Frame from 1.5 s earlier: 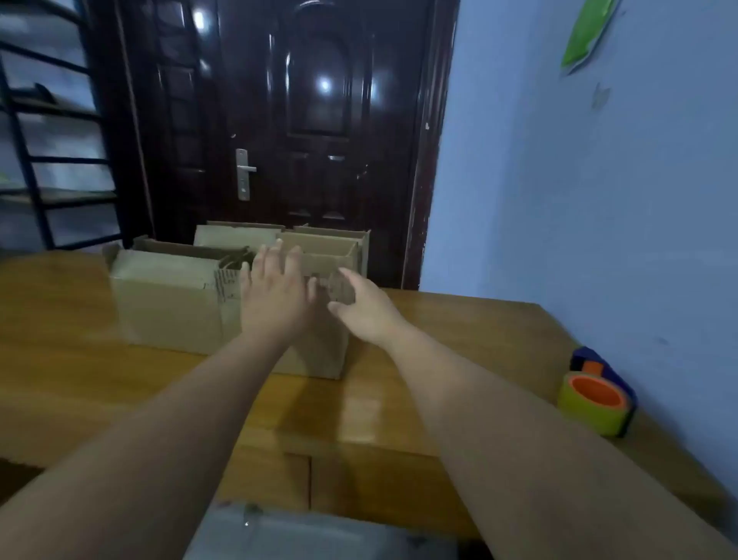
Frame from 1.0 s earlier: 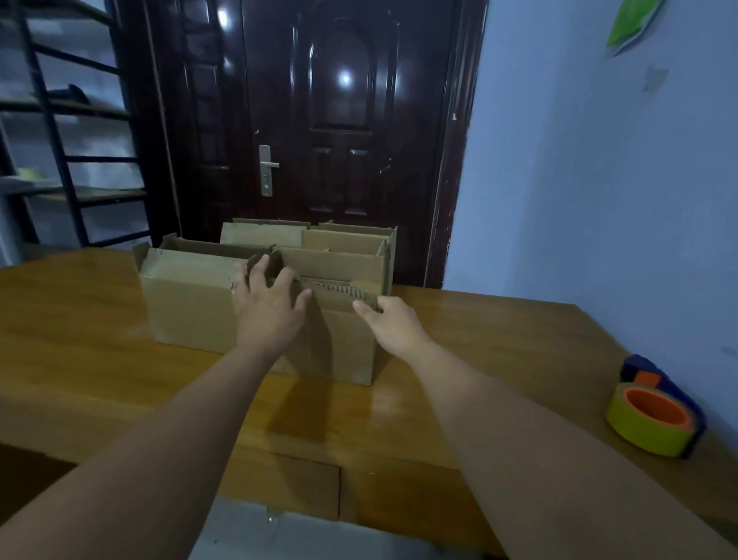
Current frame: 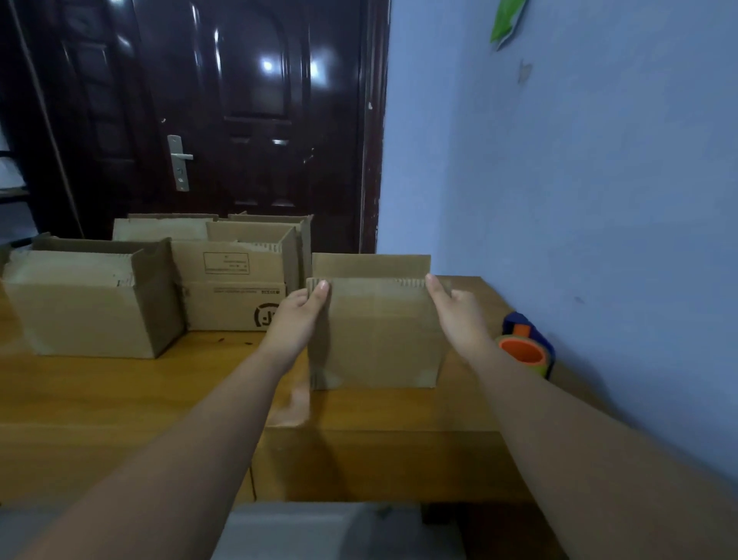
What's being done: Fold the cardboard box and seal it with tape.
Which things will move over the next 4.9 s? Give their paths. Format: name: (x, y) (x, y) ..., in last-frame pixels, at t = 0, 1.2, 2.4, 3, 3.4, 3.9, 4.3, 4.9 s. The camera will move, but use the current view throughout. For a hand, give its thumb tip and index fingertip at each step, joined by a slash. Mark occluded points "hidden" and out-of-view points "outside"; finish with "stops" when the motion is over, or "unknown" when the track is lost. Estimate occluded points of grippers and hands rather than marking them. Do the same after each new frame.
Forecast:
small brown cardboard box: (374, 329) (393, 337) (396, 334) (397, 336) (385, 336) stops
blue and orange tape dispenser with tape roll: (525, 346) (525, 346) (516, 353) (496, 289) (424, 254) (402, 269) (415, 270) (400, 270)
left hand: (323, 277)/(331, 288) (384, 286)/(376, 257) (397, 302)/(381, 283) (397, 298)/(382, 281) (370, 285)/(371, 280) (347, 234)/(335, 218) (409, 245)/(403, 226) (304, 249)/(299, 242)
right hand: (426, 274)/(445, 311) (435, 305)/(426, 275) (529, 347)/(539, 352) (509, 293)/(510, 284) (451, 248)/(437, 225) (434, 258)/(411, 228) (435, 259)/(417, 226) (424, 262)/(416, 241)

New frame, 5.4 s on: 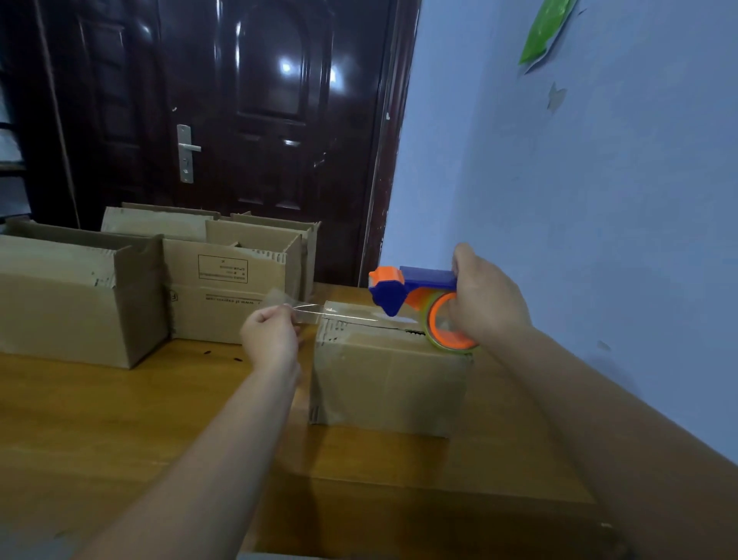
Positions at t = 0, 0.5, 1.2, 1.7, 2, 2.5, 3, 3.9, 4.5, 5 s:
blue and orange tape dispenser with tape roll: (429, 300) (447, 298) (454, 296) (450, 296) (445, 297) (454, 295) (464, 285) (488, 309) (496, 319) (495, 346)
left hand: (288, 309)/(294, 306) (292, 316)/(300, 321) (302, 326)/(308, 330) (314, 352)/(318, 364) (307, 311)/(308, 298) (345, 322)/(308, 283) (404, 343)/(367, 291) (408, 353)/(393, 296) (405, 354)/(400, 306) (403, 355)/(403, 315)
right hand: (472, 296)/(462, 275) (466, 305)/(455, 282) (476, 303)/(461, 279) (473, 305)/(459, 279) (469, 304)/(455, 278) (472, 303)/(464, 276) (469, 293)/(472, 269) (493, 314)/(479, 279) (494, 313)/(482, 275) (491, 340)/(486, 303)

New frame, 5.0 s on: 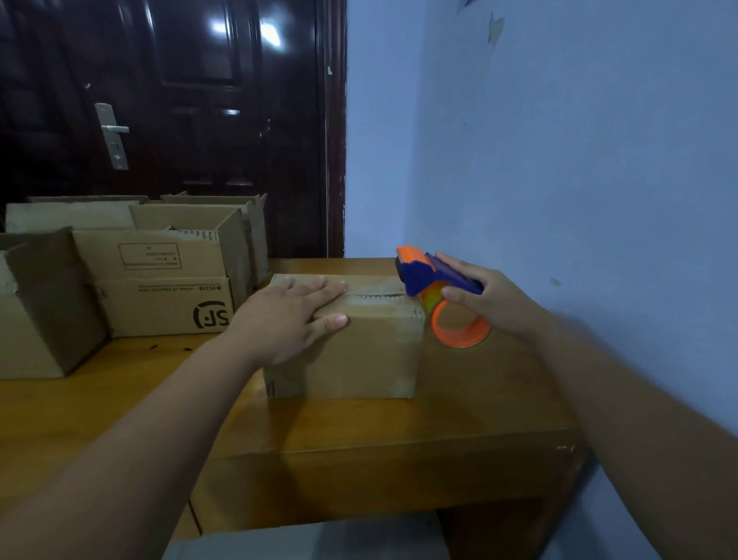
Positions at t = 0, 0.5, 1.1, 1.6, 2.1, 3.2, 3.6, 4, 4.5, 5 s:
small brown cardboard box: (346, 344) (314, 345) (287, 350) (294, 351) (293, 353) (281, 340) (277, 339) (278, 338) (308, 323) (350, 329)
blue and orange tape dispenser with tape roll: (444, 296) (410, 299) (407, 300) (436, 321) (451, 328) (454, 358) (457, 386) (460, 371) (466, 346) (461, 323)
left hand: (345, 318)/(348, 278) (367, 329)/(344, 280) (349, 337)/(327, 283) (351, 338)/(334, 285) (351, 341)/(335, 286) (403, 361)/(380, 305) (401, 356)/(388, 301) (387, 317)/(381, 279) (388, 324)/(400, 301) (345, 315)/(373, 271)
right hand: (438, 291)/(432, 253) (405, 295)/(403, 258) (406, 301)/(402, 257) (427, 322)/(428, 276) (444, 331)/(434, 282) (436, 348)/(456, 349) (444, 349)/(436, 360) unknown

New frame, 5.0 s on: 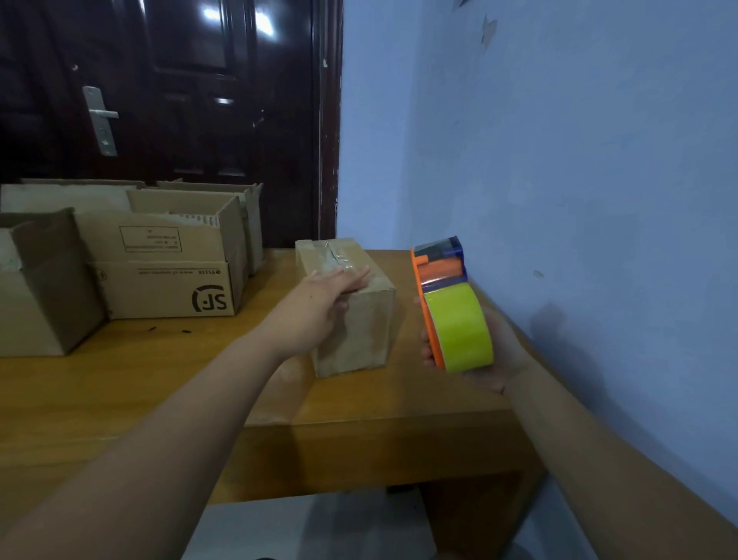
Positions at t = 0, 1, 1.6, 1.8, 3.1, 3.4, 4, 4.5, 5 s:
small brown cardboard box: (348, 309) (339, 309) (339, 309) (339, 309) (337, 301) (330, 302) stops
blue and orange tape dispenser with tape roll: (451, 306) (411, 255) (401, 262) (410, 269) (404, 297) (399, 297) (390, 301) (404, 293) (434, 312)
left hand: (343, 298)/(370, 256) (335, 242)/(349, 237) (269, 247)/(286, 259) (287, 257)/(297, 272) (302, 303)/(304, 318) (300, 321)/(269, 275) (323, 312)/(320, 277) (310, 318)/(317, 273) (307, 315)/(316, 271)
right hand: (451, 288)/(414, 299) (406, 264)/(423, 236) (395, 269)/(399, 206) (405, 273)/(405, 219) (403, 295)/(406, 257) (394, 295)/(400, 258) (387, 291)/(389, 266) (399, 302)/(398, 250) (431, 319)/(427, 270)

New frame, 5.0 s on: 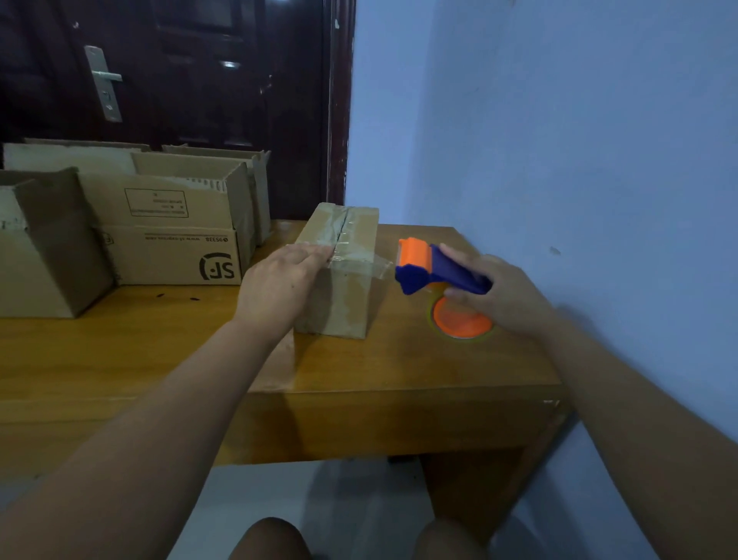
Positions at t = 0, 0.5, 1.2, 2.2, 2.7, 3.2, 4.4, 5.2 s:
blue and orange tape dispenser with tape roll: (446, 285) (450, 269) (459, 316) (482, 292) (476, 276) (480, 254) (440, 287) (418, 265)
left hand: (316, 285)/(325, 239) (315, 275)/(328, 239) (331, 274)/(337, 236) (465, 315)/(472, 318) (429, 305)/(433, 304) (407, 255)/(416, 246) (328, 226)/(341, 215) (320, 179)/(333, 174)
right hand: (443, 292)/(441, 241) (432, 265)/(409, 232) (437, 303)/(431, 291) (470, 292)/(445, 257) (469, 288)/(459, 231) (472, 287)/(492, 233) (432, 322)/(454, 275) (418, 296)/(449, 225)

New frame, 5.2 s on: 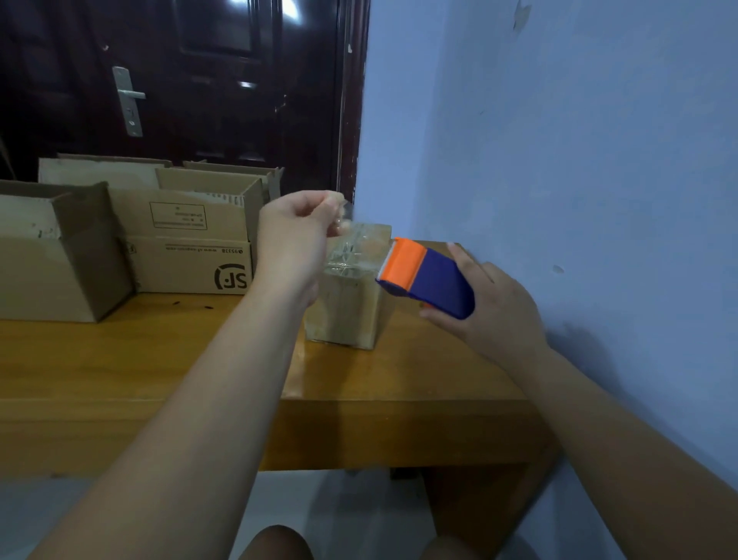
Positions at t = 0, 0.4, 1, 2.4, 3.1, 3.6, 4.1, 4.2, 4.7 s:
small brown cardboard box: (349, 291) (349, 291) (349, 291) (349, 291) (352, 263) (353, 285) stops
blue and orange tape dispenser with tape roll: (424, 281) (443, 274) (466, 274) (457, 257) (449, 297) (429, 307) (428, 320) stops
left hand: (334, 199)/(347, 196) (366, 211)/(357, 188) (341, 230)/(353, 200) (431, 293)/(441, 274) (367, 306)/(373, 266) (332, 279)/(331, 248) (289, 281)/(289, 245) (294, 283)/(295, 252) (308, 296)/(299, 260)
right hand: (424, 310)/(454, 243) (441, 301)/(474, 247) (450, 300)/(486, 249) (459, 245)/(430, 261) (447, 286)/(463, 299) (429, 312)/(439, 293) (418, 266)/(399, 235) (406, 266)/(390, 237) (375, 309)/(392, 258)

